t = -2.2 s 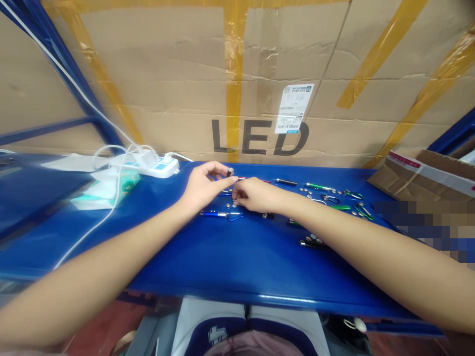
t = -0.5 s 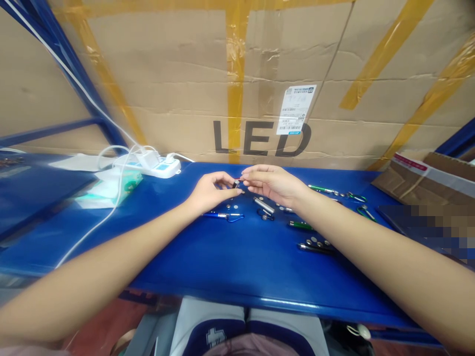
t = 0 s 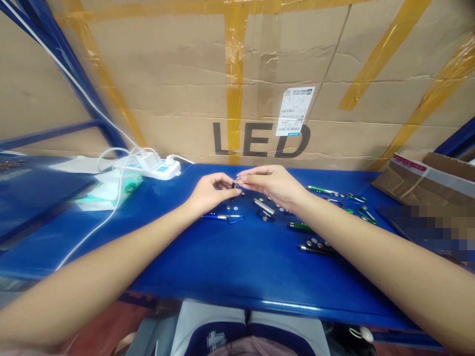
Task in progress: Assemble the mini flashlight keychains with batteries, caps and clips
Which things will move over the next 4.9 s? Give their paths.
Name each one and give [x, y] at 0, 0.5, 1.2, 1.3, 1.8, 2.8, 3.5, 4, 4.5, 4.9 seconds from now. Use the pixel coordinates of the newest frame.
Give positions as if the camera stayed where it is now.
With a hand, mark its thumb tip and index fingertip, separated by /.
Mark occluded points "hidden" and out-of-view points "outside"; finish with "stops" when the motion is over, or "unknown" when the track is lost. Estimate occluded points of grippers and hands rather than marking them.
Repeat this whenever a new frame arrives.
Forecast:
black mini flashlight body: [233, 185] [233, 185] [234, 185] [235, 185] [234, 191] [223, 175] [232, 184] [243, 198] stops
silver button battery: [228, 208] [228, 208] [228, 208] [228, 208] [228, 208] [227, 206] [242, 200] [258, 196] [253, 196] [254, 197]
left hand: [241, 192]/[236, 186] [241, 192]/[234, 188] [242, 192]/[235, 187] [242, 192]/[235, 187] [243, 198]/[237, 193] [231, 179]/[226, 176] [239, 189]/[233, 184] [250, 204]/[247, 198] stops
right hand: [240, 179]/[239, 175] [236, 185]/[240, 179] [241, 189]/[237, 178] [243, 191]/[238, 179] [242, 193]/[236, 191] [232, 207]/[227, 208] [245, 206]/[242, 203] [258, 190]/[260, 191] [254, 196]/[255, 191] [255, 197]/[254, 193]

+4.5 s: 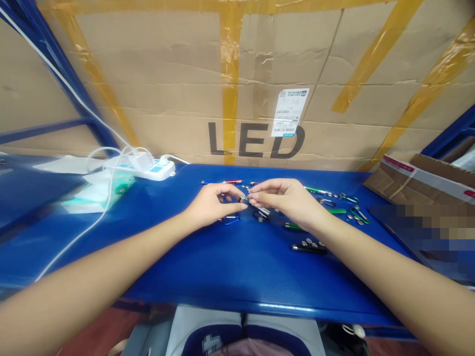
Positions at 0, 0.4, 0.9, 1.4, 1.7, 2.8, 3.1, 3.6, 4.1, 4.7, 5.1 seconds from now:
black mini flashlight body: [241, 200] [241, 199] [243, 199] [242, 198] [243, 200] [241, 195] [241, 194] [242, 193] [240, 189] [240, 192] [237, 198]
silver button battery: [260, 220] [260, 220] [260, 220] [260, 220] [260, 220] [260, 220] [260, 219] [254, 188] [256, 186] [256, 190] [257, 185]
left hand: [247, 207]/[244, 200] [247, 206]/[243, 200] [249, 206]/[244, 200] [248, 205]/[244, 199] [250, 208]/[246, 201] [249, 202]/[245, 189] [249, 201]/[246, 191] [249, 201]/[247, 189] [250, 193]/[246, 193] [251, 194]/[248, 196] [258, 202]/[254, 202]
right hand: [251, 197]/[251, 192] [251, 198]/[251, 194] [252, 197]/[254, 192] [252, 199]/[252, 196] [251, 199]/[250, 197] [268, 213]/[260, 212] [267, 220]/[260, 223] [258, 193]/[257, 192] [256, 187]/[260, 194] [252, 190]/[260, 195] [263, 198]/[260, 183]

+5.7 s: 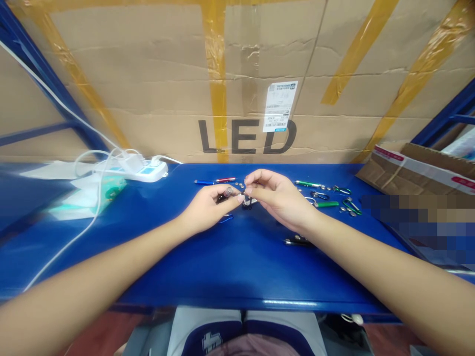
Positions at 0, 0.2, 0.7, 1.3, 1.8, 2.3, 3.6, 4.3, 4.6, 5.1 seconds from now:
black mini flashlight body: [226, 196] [223, 193] [221, 189] [217, 188] [220, 192] [225, 194] [232, 196] [232, 200] [231, 200] [230, 195]
cap with black carabiner clip: hidden hidden hidden [240, 187] [244, 185] [248, 184] [246, 200] [248, 199] [247, 197] [246, 195]
left hand: [245, 197]/[245, 201] [243, 192]/[241, 198] [239, 187]/[239, 197] [235, 181]/[230, 194] [241, 194]/[238, 194] [246, 198]/[245, 199] [240, 194]/[244, 207] [246, 204]/[247, 204] [247, 203]/[245, 204] [244, 195]/[241, 203]
right hand: [244, 192]/[249, 183] [243, 197]/[243, 184] [242, 200]/[240, 208] [247, 191]/[244, 199] [241, 186]/[248, 198] [240, 188]/[250, 186] [247, 199]/[248, 208] [251, 201]/[264, 211] [248, 204]/[261, 211] [246, 195]/[252, 203]

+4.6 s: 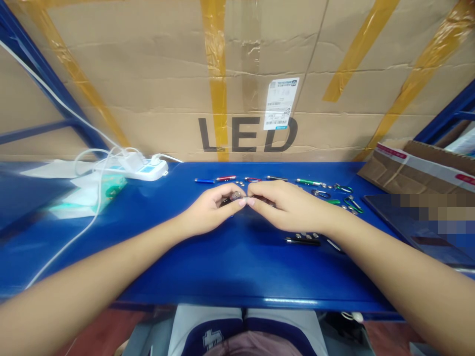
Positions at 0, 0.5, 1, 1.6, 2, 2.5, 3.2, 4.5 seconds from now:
left hand: [247, 202]/[245, 202] [244, 193]/[242, 201] [243, 190]/[236, 202] [241, 188]/[237, 200] [241, 193]/[244, 203] [242, 196]/[243, 204] [243, 195]/[245, 209] [241, 200]/[245, 200]
right hand: [248, 202]/[262, 209] [246, 193]/[253, 201] [241, 191]/[250, 202] [239, 191]/[246, 202] [245, 188]/[251, 199] [246, 192]/[251, 203] [249, 196]/[249, 205] [245, 192]/[255, 208]

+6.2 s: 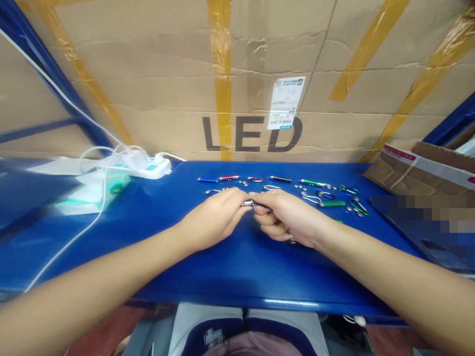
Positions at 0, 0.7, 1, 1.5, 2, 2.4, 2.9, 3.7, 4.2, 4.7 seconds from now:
left hand: [248, 208]/[252, 204] [248, 196]/[251, 208] [250, 204]/[247, 214] [243, 205]/[248, 202] [242, 202]/[249, 198] [244, 200]/[249, 195] [248, 207]/[245, 215] [248, 209]/[247, 215] [245, 209]/[250, 206] [247, 205]/[251, 204]
right hand: [248, 194]/[268, 210] [252, 196]/[257, 204] [250, 199]/[262, 212] [244, 197]/[265, 210] [247, 193]/[260, 207] [246, 186]/[259, 204] [247, 202]/[257, 215] [245, 200]/[259, 218] [245, 196]/[263, 214] [242, 192]/[265, 213]

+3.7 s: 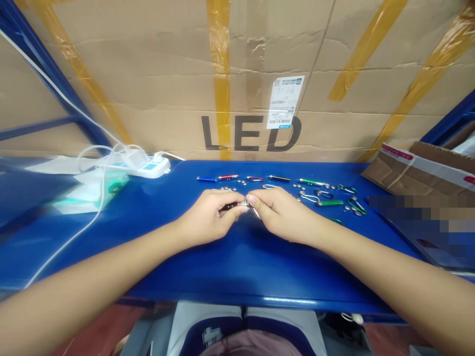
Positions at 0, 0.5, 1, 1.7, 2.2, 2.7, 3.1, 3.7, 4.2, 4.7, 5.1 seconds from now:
black mini flashlight body: [232, 206] [241, 204] [234, 203] [237, 204] [233, 203] [228, 180] [211, 191] [210, 191] hidden hidden hidden
cap with black carabiner clip: [254, 210] [258, 207] [261, 206] [250, 201] [256, 210] [239, 188] [221, 190] [224, 189] hidden hidden hidden
silver mini flashlight body: hidden hidden hidden hidden hidden [250, 201] [253, 200] [256, 200] [250, 194] [243, 191] [236, 186]
left hand: [247, 208]/[246, 214] [243, 208]/[248, 205] [246, 204]/[250, 203] [250, 200]/[253, 213] [248, 203]/[243, 217] [237, 183]/[238, 187] [221, 198]/[220, 195] [204, 200]/[210, 198] [226, 197]/[227, 193] [243, 198]/[242, 195] [239, 195]/[236, 189]
right hand: [244, 199]/[258, 217] [244, 195]/[261, 213] [241, 191]/[263, 212] [251, 200]/[256, 212] [246, 202]/[259, 215] [248, 178]/[250, 196] [259, 198]/[254, 192] [264, 200]/[257, 198] [262, 194]/[258, 196] [250, 186]/[247, 177] [268, 191]/[281, 195]

